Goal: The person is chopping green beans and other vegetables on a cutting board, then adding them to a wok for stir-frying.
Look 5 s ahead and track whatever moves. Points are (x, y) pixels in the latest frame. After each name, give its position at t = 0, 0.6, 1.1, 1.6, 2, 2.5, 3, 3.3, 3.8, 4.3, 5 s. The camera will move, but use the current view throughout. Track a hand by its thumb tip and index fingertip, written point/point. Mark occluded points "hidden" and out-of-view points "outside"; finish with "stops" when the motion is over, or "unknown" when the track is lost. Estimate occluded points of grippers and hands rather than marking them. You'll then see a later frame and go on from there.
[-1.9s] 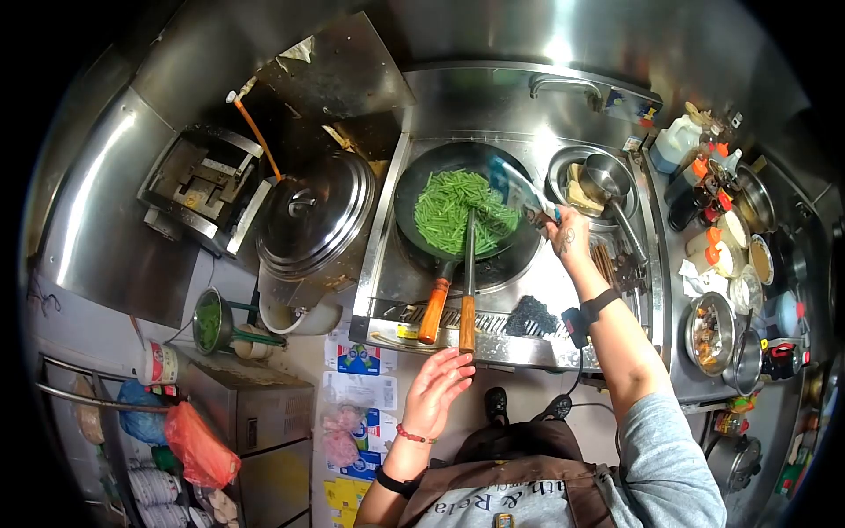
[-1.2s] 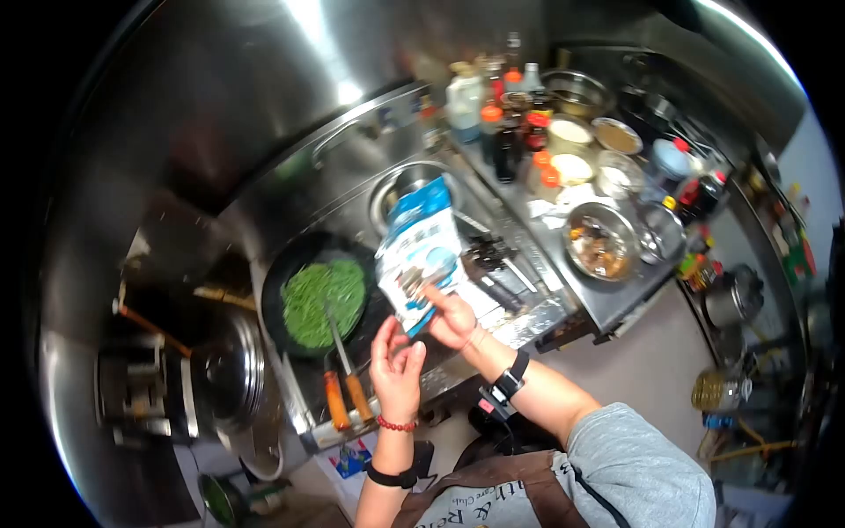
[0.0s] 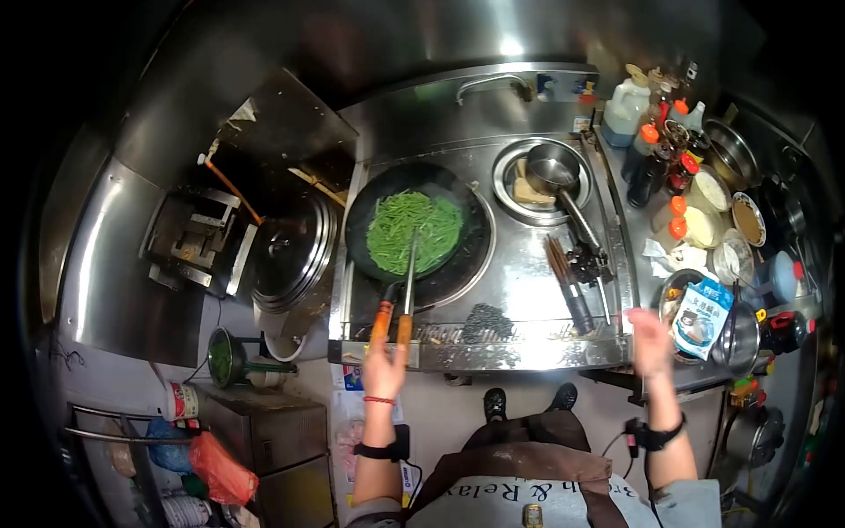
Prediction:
long steel ladle with wooden handle: (409, 288) (452, 242) (695, 277) (749, 304) (756, 304) (586, 255) (463, 238) (450, 269) (443, 265) (450, 287) (450, 287)
curved steel faucet spout: (488, 79) (488, 79) (488, 79) (488, 79) (488, 79) (488, 79) (488, 79) (488, 79) (488, 79) (488, 79) (529, 90)
left hand: (402, 345)/(391, 335) (355, 360)/(353, 352) (343, 332)/(343, 325) (377, 316)/(378, 307) (367, 328)/(369, 323) (376, 346)/(374, 338) (344, 396)/(337, 380) (328, 442)/(324, 436) (338, 422)/(332, 412) (335, 386)/(326, 377) (370, 413)/(358, 401)
right hand: (632, 323)/(631, 313) (496, 320)/(492, 291) (696, 405)/(678, 383) (745, 345)/(746, 350) (759, 356)/(753, 358) (641, 394)/(630, 367) (494, 300)/(499, 284) (462, 309)/(452, 313) (473, 343)/(476, 334) (500, 251)/(509, 226) (517, 121)/(516, 102)

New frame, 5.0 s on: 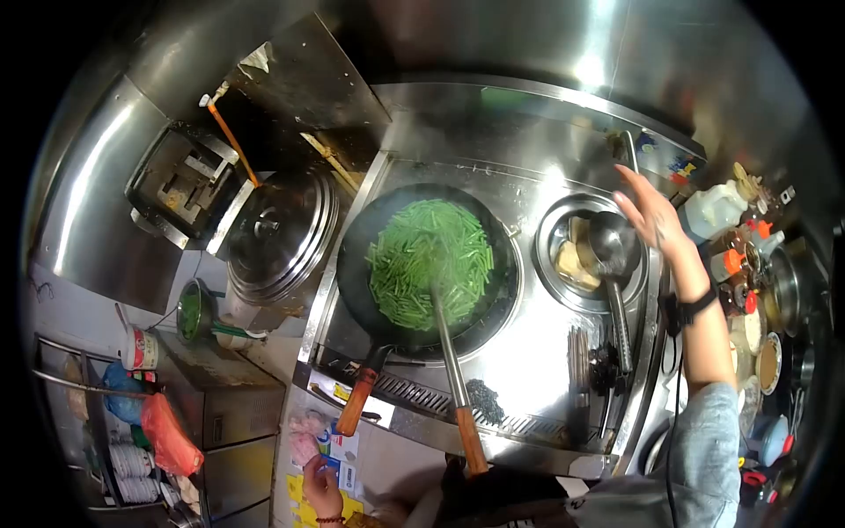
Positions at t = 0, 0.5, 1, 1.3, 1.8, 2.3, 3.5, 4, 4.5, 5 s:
curved steel faucet spout: (631, 153) (639, 176) stops
pale yellow tofu block: (574, 265) (565, 262) (579, 272) (553, 360) (534, 383) (536, 362) (519, 390) (523, 379) (525, 380) (522, 411)
pale yellow tofu block: (580, 231) (580, 231) (580, 231) (577, 237) (571, 250) (563, 265) (540, 398) (543, 387) (541, 384) (594, 433)
left hand: (328, 472)/(318, 457) (351, 482)/(344, 467) (495, 468)/(496, 453) (558, 396)/(528, 346) (527, 399)/(524, 363) (539, 380)/(527, 343) (519, 414)/(532, 390) (524, 404)/(539, 373) (528, 402)/(539, 370) (525, 419)/(522, 388)
right hand: (614, 202)/(619, 172) (559, 261)/(556, 250) (584, 283)/(582, 249) (561, 372)/(549, 326) (558, 243)/(559, 230) (572, 287)/(566, 246) (538, 405)/(539, 384) (540, 392)/(539, 369) (539, 396)/(541, 363) (599, 437)/(609, 412)

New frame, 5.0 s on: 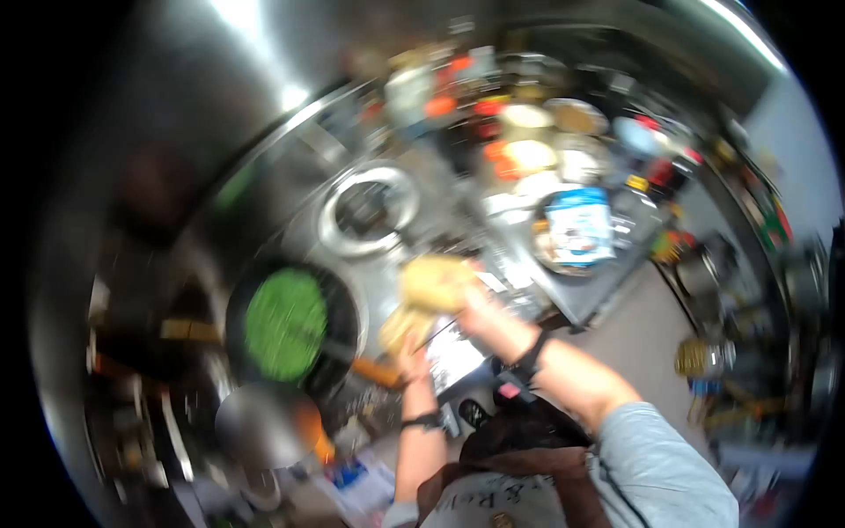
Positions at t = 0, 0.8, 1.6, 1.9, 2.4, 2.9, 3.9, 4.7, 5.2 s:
pale yellow tofu block: (404, 330) (721, 251) (775, 352) (770, 425) (734, 505) outside stops
pale yellow tofu block: (437, 282) (747, 289) (784, 365) (780, 434) (741, 508) outside outside outside outside
left hand: (415, 333)/(395, 320) (723, 274)/(720, 258) (789, 345)/(781, 365) (785, 425)/(776, 437) (745, 508)/(740, 513) outside outside stops
right hand: (437, 280)/(438, 264) (758, 297)/(747, 288) (785, 379)/(786, 387) (729, 487)/(727, 494) (707, 500)/(705, 515) (721, 513)/(713, 527) outside outside outside

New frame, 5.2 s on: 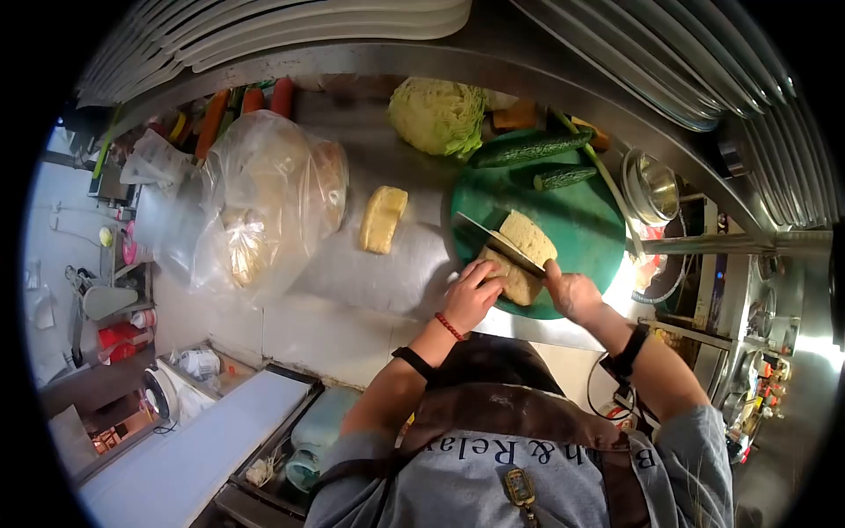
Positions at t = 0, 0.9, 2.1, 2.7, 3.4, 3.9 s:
pale yellow tofu block: (519, 257) (520, 257) (521, 250) (520, 248) (523, 237) (525, 241)
cleaver with wooden handle: (502, 243) (516, 277) (525, 239) (511, 226) (517, 252) (522, 257)
left hand: (499, 291)/(506, 283) (495, 290)/(500, 284) (501, 288)/(515, 267) (502, 282)/(516, 268) (502, 275)/(510, 268) (503, 274)/(507, 269)
right hand: (556, 285)/(554, 273) (585, 327)/(578, 310) (583, 274)/(577, 257) (573, 269)/(565, 251) (574, 294)/(570, 276) (580, 300)/(578, 285)

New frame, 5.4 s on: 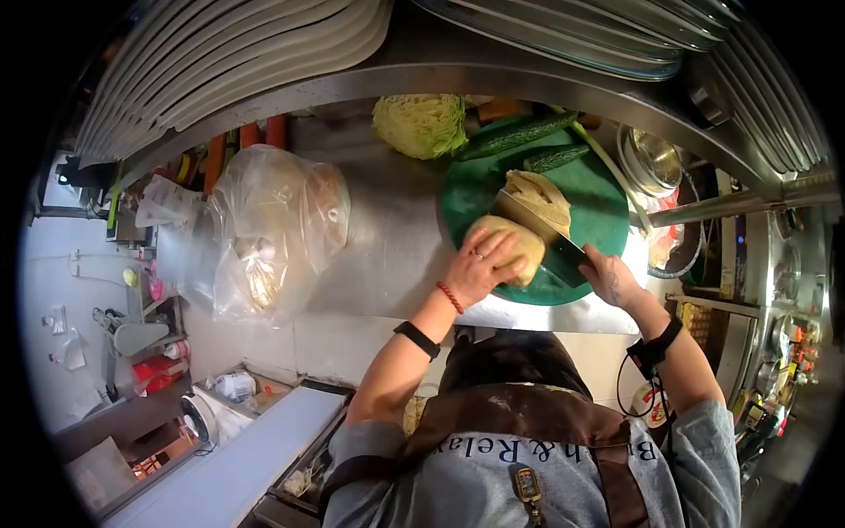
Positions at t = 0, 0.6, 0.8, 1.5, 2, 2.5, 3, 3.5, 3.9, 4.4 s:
cleaver with wooden handle: (535, 226) (507, 231) (491, 216) (506, 240) (495, 246) (485, 247) (468, 243) (580, 212) (555, 232) (501, 243)
left hand: (494, 267)/(516, 257) (497, 281)/(505, 263) (498, 285)/(507, 268) (492, 280)/(500, 269) (491, 282)/(496, 274) (487, 280)/(491, 273) (483, 282)/(487, 273) (493, 268)/(518, 241) (498, 275)/(515, 265) (494, 279)/(502, 271)
right hand: (585, 269)/(587, 255) (558, 271)/(562, 259) (553, 258)/(550, 244) (582, 285)/(571, 266) (577, 293)/(568, 274) (565, 290)/(561, 276) (524, 282)/(527, 268) (618, 283)/(626, 265) (609, 295)/(613, 278) (564, 287)/(559, 271)

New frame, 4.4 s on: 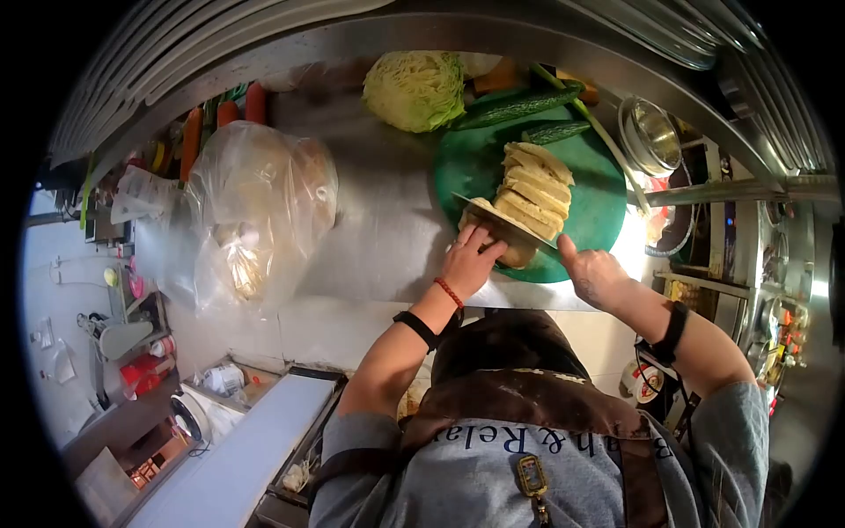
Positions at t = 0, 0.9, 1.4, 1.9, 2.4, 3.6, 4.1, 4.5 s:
pale yellow tofu block: (507, 231) (508, 228) (513, 228) (529, 217) (542, 226) hidden hidden hidden
cleaver with wooden handle: (506, 220) (494, 226) (529, 183) (588, 216) (591, 219) hidden hidden hidden
left hand: (496, 258)/(505, 249) (493, 257)/(501, 249) (507, 273)/(516, 230) (521, 260)/(543, 203) (523, 276)/(540, 211) (762, 227)/(771, 211) (782, 199)/(785, 190) (741, 218)/(739, 204)
right hand: (572, 266)/(566, 250) (564, 268)/(555, 248) (589, 249)/(594, 235) (574, 267)/(586, 259) (650, 298)/(649, 293) (806, 264)/(809, 269) (806, 253)/(805, 265) (808, 259)/(807, 272)

